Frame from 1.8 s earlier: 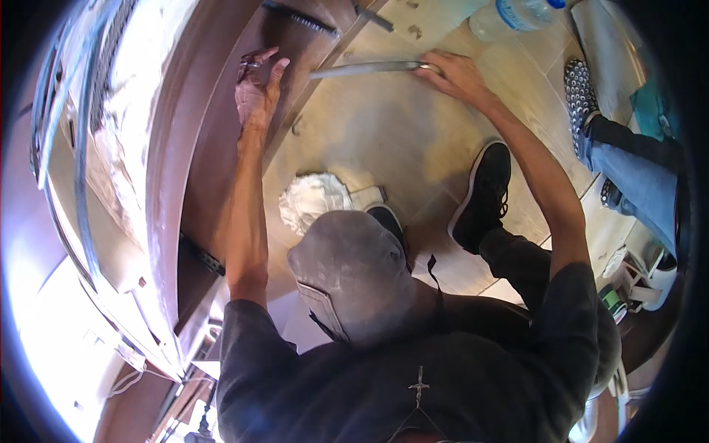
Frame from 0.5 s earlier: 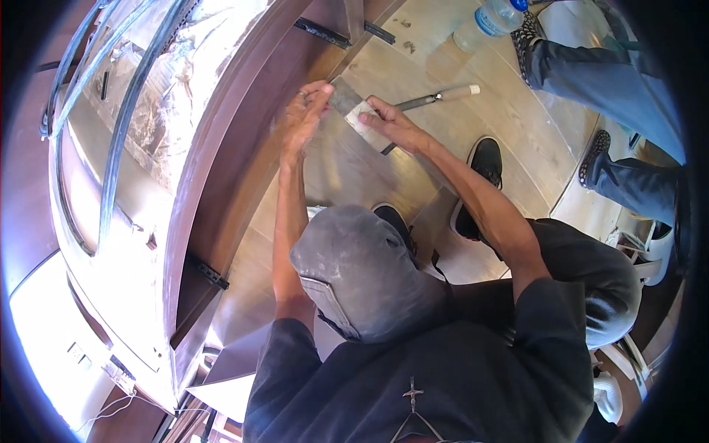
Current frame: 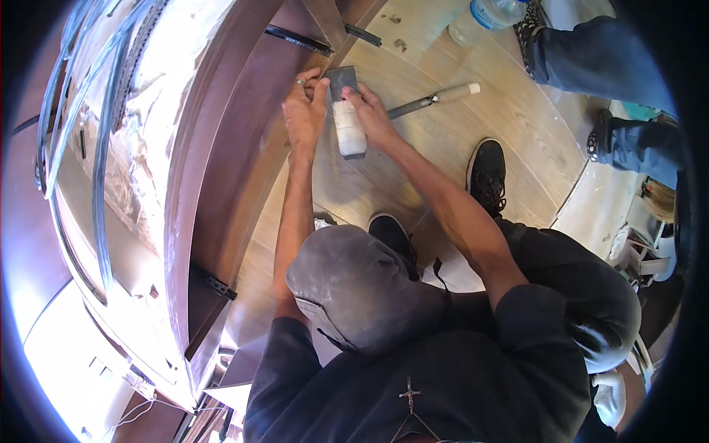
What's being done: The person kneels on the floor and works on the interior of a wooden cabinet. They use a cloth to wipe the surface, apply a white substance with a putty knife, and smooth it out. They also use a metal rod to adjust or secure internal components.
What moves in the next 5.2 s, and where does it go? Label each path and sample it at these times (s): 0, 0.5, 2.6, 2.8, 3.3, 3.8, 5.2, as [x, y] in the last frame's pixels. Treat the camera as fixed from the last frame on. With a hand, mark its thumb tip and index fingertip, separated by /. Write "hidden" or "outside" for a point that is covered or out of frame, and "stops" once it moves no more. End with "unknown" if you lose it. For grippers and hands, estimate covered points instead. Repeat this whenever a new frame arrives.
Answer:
flat scraper blade wrapped in white tape: [348, 114] [342, 104] [354, 101] [365, 100] [349, 105] stops
left hand: [327, 80]/[322, 75] [324, 85]/[330, 72] [326, 93]/[334, 75] [327, 93]/[335, 75] [323, 93]/[334, 75] stops
right hand: [345, 89]/[341, 97] [339, 69]/[337, 81] [336, 65]/[335, 70] [336, 62]/[335, 68] [341, 64]/[339, 68] [343, 62]/[340, 68] [344, 63]/[349, 63]

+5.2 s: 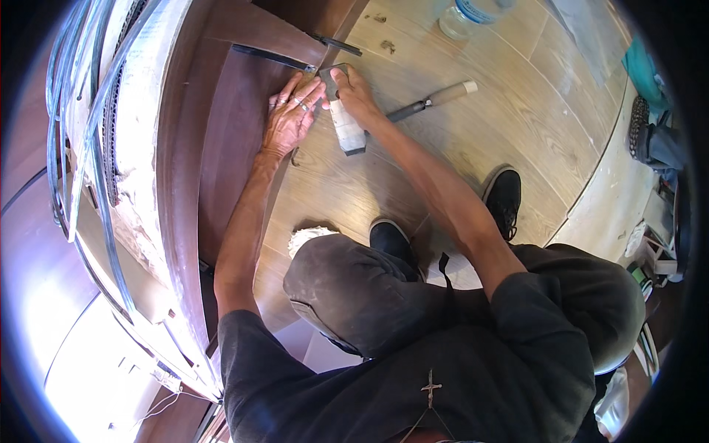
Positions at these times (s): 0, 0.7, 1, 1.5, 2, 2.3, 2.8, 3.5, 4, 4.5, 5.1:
flat scraper blade wrapped in white tape: [346, 115] [342, 117] [344, 114] [344, 114] [345, 112] [357, 132] [358, 141] stops
left hand: [309, 107]/[324, 87] [310, 106]/[322, 85] [309, 105]/[321, 83] [310, 105]/[322, 82] [308, 101]/[311, 79] stops
right hand: [334, 71]/[341, 67] [332, 69]/[335, 73] [331, 70]/[331, 78] [332, 68]/[333, 72] [328, 67]/[324, 75] [328, 103]/[338, 107] [320, 71]/[327, 68] [323, 70]/[322, 70] [327, 74]/[327, 74] [322, 70]/[325, 69] [335, 81]/[335, 76]

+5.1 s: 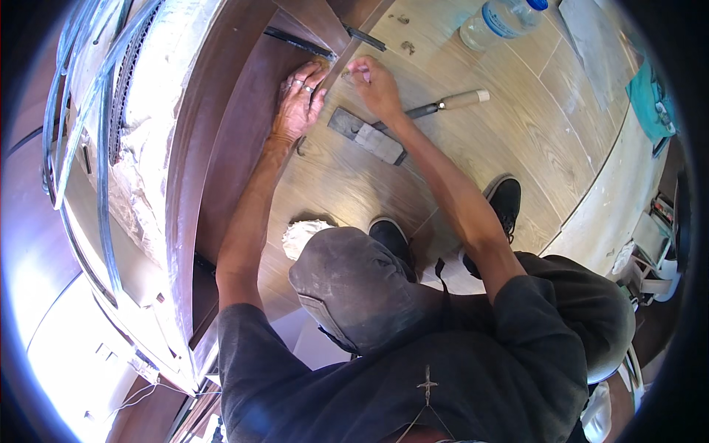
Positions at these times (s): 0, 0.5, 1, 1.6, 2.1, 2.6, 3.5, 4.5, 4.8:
flat scraper blade wrapped in white tape: [368, 136] [368, 136] [363, 127] [354, 109] [360, 107] [363, 106] [367, 104] [355, 107] [364, 103]
left hand: [323, 89]/[327, 70] [326, 93]/[330, 66] [325, 90]/[328, 65] [323, 91]/[338, 71] stops
right hand: [351, 74]/[352, 69] [341, 99]/[348, 86] [347, 106]/[354, 105] [349, 69]/[342, 78] [347, 67]/[341, 75] [346, 66]/[342, 74] [348, 64]/[344, 72] stops

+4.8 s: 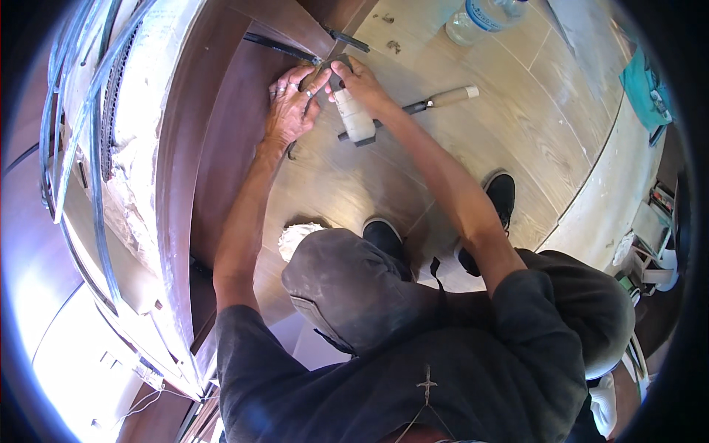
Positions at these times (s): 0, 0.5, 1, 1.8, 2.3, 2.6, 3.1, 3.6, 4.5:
metal file with wooden handle: [410, 110] [410, 110] [410, 110] [410, 110] [410, 110] [410, 110] [410, 110] [410, 110] [409, 131]
flat scraper blade wrapped in white tape: [351, 105] [364, 108] [374, 140] [374, 140] [374, 140] [374, 140] [374, 140] [373, 138] hidden
left hand: [312, 100]/[330, 74] [308, 94]/[315, 68] [305, 87]/[306, 66] [307, 89]/[311, 69] [312, 90]/[317, 70] [311, 89]/[316, 70] [308, 88]/[316, 74] [261, 99]/[264, 89] [300, 172]/[304, 160]
right hand: [334, 63]/[330, 69] [338, 77]/[339, 82] [327, 62]/[334, 60] [344, 67]/[339, 68] [327, 61]/[330, 62] [324, 65]/[326, 65] [335, 77]/[337, 74] [371, 146]/[367, 119] [429, 122]/[419, 107]

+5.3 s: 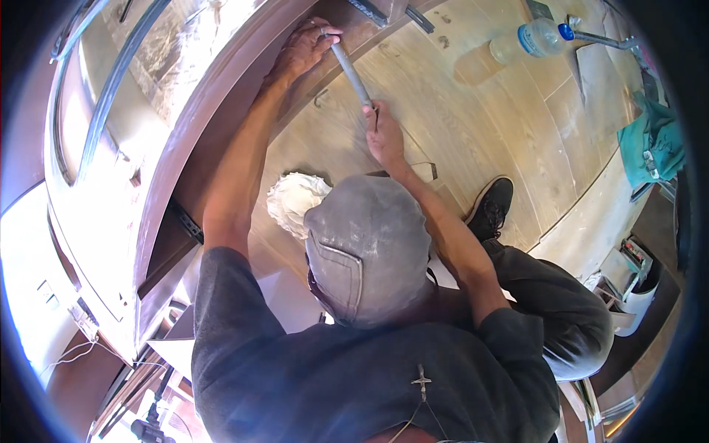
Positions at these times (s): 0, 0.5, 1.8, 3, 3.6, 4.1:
metal file with wooden handle: [362, 94] [332, 91] [342, 110] [332, 101] [358, 66] [341, 120]
left hand: [339, 40]/[341, 31] [324, 30]/[324, 29] [327, 57]/[332, 41] [307, 61]/[310, 42] [334, 34]/[333, 16] [318, 72]/[333, 57]
right hand: [366, 110]/[374, 110] [332, 105]/[340, 107] [342, 119]/[348, 122] [337, 108]/[343, 114] [362, 75]/[367, 85] [334, 132]/[338, 136]

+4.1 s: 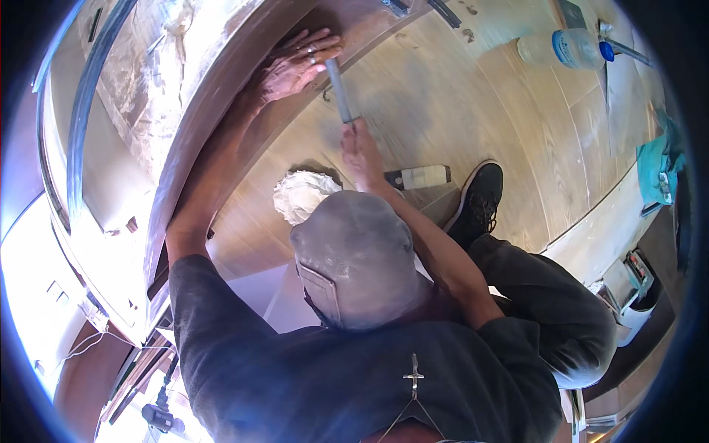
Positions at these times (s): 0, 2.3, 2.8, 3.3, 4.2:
metal file with wooden handle: [346, 115] [266, 137] [285, 144] [289, 157] [274, 149]
left hand: [318, 63]/[335, 47] [247, 101]/[251, 83] [259, 109]/[267, 91] [254, 125]/[256, 103] [228, 136]/[227, 117]
right hand: [339, 127]/[342, 130] [273, 150]/[279, 149] [288, 159]/[292, 158] [286, 168]/[291, 166] [276, 163]/[278, 163]

